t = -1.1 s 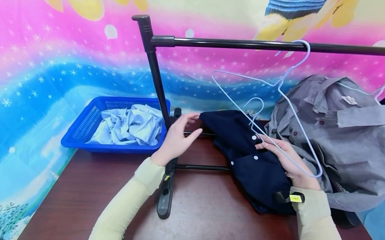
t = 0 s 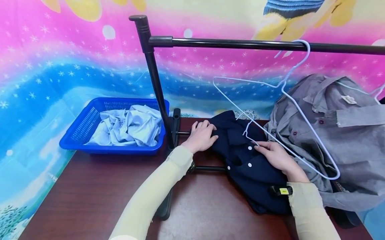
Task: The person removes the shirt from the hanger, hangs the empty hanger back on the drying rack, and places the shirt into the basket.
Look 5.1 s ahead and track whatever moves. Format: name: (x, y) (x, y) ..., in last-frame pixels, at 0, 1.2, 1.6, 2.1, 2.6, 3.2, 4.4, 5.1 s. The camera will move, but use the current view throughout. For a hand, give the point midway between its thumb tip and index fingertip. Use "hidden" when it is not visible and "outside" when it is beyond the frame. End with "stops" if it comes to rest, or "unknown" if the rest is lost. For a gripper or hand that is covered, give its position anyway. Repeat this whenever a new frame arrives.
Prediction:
navy blue polo shirt: (248, 163) (229, 163) (221, 167) (217, 168) (212, 175) (208, 171) (207, 172) (210, 170)
light blue wire hanger: (244, 143) (225, 150) (220, 151) (219, 150) (212, 156) (206, 155) (204, 153) (191, 143)
left hand: (219, 133) (202, 151) (195, 150) (190, 147) (184, 150) (185, 148) (198, 150) (184, 138)
right hand: (256, 144) (244, 142) (235, 153) (242, 156) (236, 163) (223, 155) (226, 151) (245, 146)

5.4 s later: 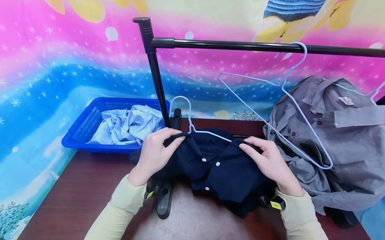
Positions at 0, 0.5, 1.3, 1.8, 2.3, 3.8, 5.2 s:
navy blue polo shirt: (211, 169) (210, 170) (210, 167) (210, 167) (208, 167) (205, 175) (204, 182)
light blue wire hanger: (192, 141) (190, 139) (182, 135) (178, 133) (178, 130) (194, 139) (211, 158)
left hand: (186, 137) (189, 134) (179, 128) (176, 126) (175, 124) (187, 135) (207, 153)
right hand: (242, 147) (239, 145) (253, 143) (257, 146) (249, 151) (226, 157) (214, 147)

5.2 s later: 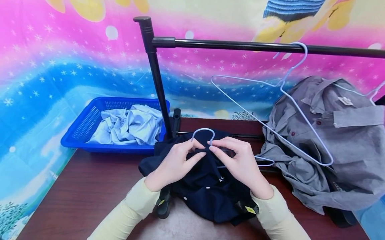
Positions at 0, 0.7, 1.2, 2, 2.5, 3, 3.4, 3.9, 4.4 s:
navy blue polo shirt: (203, 181) (204, 181) (209, 180) stops
light blue wire hanger: (211, 157) (217, 157) (225, 156) (239, 155) (250, 156) (256, 155) (270, 151) (283, 146) (291, 144)
left hand: (207, 153) (206, 153) (198, 154) (190, 148) (190, 148) (188, 145) (177, 141) (180, 138) (178, 134)
right hand: (213, 147) (218, 147) (225, 151) (243, 147) (255, 146) (262, 145) (284, 140) (302, 134) (314, 133)

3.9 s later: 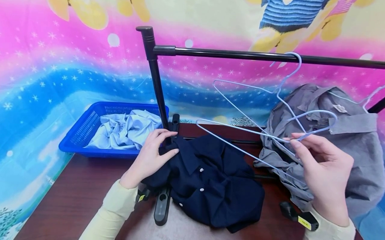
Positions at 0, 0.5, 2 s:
light blue wire hanger: (280, 151) (287, 149) (293, 147)
left hand: (179, 142) (177, 138) (161, 86)
right hand: (298, 139) (309, 137) (316, 135)

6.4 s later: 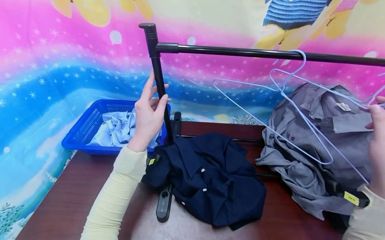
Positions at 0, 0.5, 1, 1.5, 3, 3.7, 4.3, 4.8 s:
light blue wire hanger: (346, 120) (338, 108) (331, 98) (326, 102) (319, 109) (317, 112) stops
right hand: (381, 102) (368, 81) (352, 74) (340, 77) (350, 79) (373, 71) (370, 72) (359, 77)

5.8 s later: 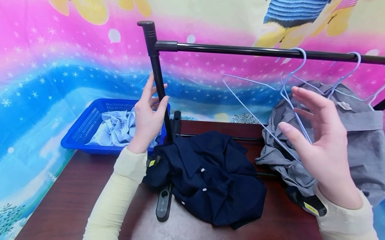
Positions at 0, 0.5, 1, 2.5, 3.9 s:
navy blue polo shirt: (211, 179) (211, 179) (211, 179) (211, 181) (210, 169)
left hand: (163, 84) (161, 94) (174, 114) (191, 161) (201, 160)
right hand: (293, 107) (275, 116) (262, 125) (227, 175) (232, 153)

